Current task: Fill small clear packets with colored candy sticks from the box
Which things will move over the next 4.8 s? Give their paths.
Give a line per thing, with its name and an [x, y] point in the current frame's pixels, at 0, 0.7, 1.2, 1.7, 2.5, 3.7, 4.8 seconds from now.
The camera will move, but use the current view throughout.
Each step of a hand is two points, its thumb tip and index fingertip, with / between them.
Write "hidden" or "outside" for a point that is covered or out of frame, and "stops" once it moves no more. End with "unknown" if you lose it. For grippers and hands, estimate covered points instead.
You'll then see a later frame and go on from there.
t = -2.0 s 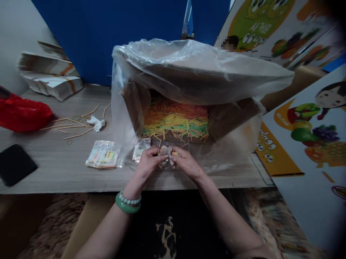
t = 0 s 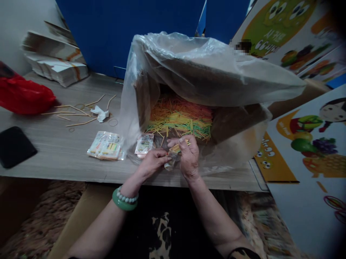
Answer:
small clear printed packet: [170, 161] [170, 159] [168, 150] [174, 155] [155, 159] [104, 147] [104, 147]
bunch of colored candy sticks: [179, 147] [175, 149] [172, 147] hidden hidden hidden hidden
left hand: [172, 158]/[165, 166] [172, 156]/[165, 165] [167, 153]/[169, 146] [179, 148]/[180, 149] [152, 158]/[154, 157] [183, 162]/[184, 168] [179, 162]/[181, 168]
right hand: [181, 139]/[181, 142] [175, 140]/[176, 145] [174, 140]/[173, 143] [180, 145]/[177, 139] [156, 163]/[156, 166] [195, 122]/[194, 121] [184, 130]/[179, 128]

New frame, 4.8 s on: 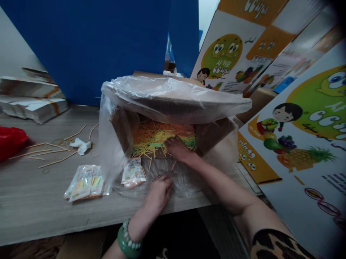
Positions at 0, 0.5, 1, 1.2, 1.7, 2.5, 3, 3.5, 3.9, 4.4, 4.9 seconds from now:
bunch of colored candy sticks: hidden hidden [178, 136] [166, 155] [173, 158] [184, 163] [187, 160] [179, 165] [168, 165] hidden hidden
left hand: [170, 184]/[173, 190] [167, 191]/[173, 189] [165, 195]/[168, 198] [156, 169]/[155, 162] [157, 167]/[156, 155] [167, 169]/[169, 172] [171, 181]/[171, 181] [168, 172]/[169, 175] [161, 167]/[163, 162] [164, 174]/[166, 175] [158, 172]/[161, 167]
right hand: [170, 148]/[166, 146] [174, 141]/[171, 138] [173, 139]/[172, 138] [160, 159]/[162, 160] [151, 170]/[150, 170] [181, 157]/[181, 157] [184, 154]/[185, 153] [176, 164]/[174, 163] [163, 167]/[163, 165] [156, 176]/[159, 179] unknown

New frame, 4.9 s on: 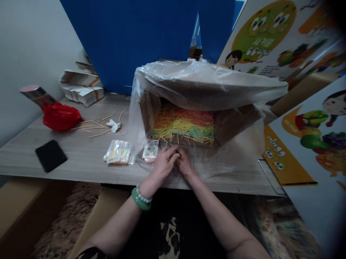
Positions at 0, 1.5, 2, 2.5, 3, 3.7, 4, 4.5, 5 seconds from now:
small clear printed packet: hidden [168, 155] [169, 153] [172, 163] [171, 164] [167, 158] [162, 162] [143, 160] [122, 149]
bunch of colored candy sticks: hidden hidden [188, 150] [181, 145] [178, 151] hidden hidden hidden hidden
left hand: [173, 152]/[175, 149] [167, 151]/[165, 155] [168, 154]/[161, 160] [177, 161]/[168, 164] [176, 159]/[169, 163] [167, 152]/[171, 154] [163, 157]/[166, 155] [138, 151]/[140, 151] [121, 144]/[119, 138]

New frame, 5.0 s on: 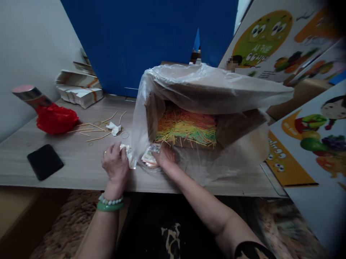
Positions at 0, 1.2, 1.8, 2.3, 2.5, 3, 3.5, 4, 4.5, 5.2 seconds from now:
small clear printed packet: hidden [163, 153] [172, 154] [167, 162] [168, 164] [164, 158] [183, 156] [180, 162] [185, 167] [176, 165]
bunch of colored candy sticks: hidden hidden hidden hidden hidden [189, 149] [186, 155] [190, 155] [205, 154] [192, 152]
left hand: [124, 149]/[121, 142] [163, 147]/[162, 148] [176, 153]/[173, 149] [174, 160]/[170, 159] [175, 162]/[171, 160] [170, 154]/[168, 154] [181, 157]/[184, 159] [177, 164]/[182, 166] [182, 170]/[187, 170] [177, 166]/[176, 170]
right hand: [154, 153]/[159, 145] [172, 147]/[168, 145] [201, 131]/[199, 131] [204, 130]/[203, 130] unknown

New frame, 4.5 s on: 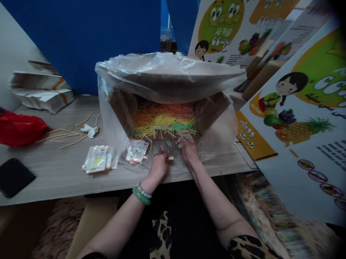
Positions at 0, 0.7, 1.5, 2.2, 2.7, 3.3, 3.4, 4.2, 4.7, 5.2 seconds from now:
small clear printed packet: [168, 158] [155, 158] [161, 171] [161, 170] [157, 165] [151, 158] [150, 160] [152, 161] [151, 164] [150, 158]
bunch of colored candy sticks: [183, 142] [171, 143] [166, 160] [164, 147] [165, 151] [162, 150] [161, 150] [156, 148] [155, 153] hidden
left hand: [164, 161]/[169, 160] [157, 158]/[156, 162] [158, 174]/[162, 175] [160, 173]/[163, 174] [161, 155]/[162, 157] [155, 156]/[155, 154] [152, 156]/[152, 158] [157, 158]/[152, 162] [156, 159]/[153, 162] [150, 152]/[154, 152]
right hand: [181, 138]/[181, 137] [167, 140]/[168, 144] [168, 163]/[168, 165] [160, 147]/[161, 149] [158, 154]/[157, 150] [160, 156]/[158, 156] [161, 153]/[160, 155] [154, 140]/[155, 142] [158, 143]/[159, 144] [153, 153]/[150, 148]

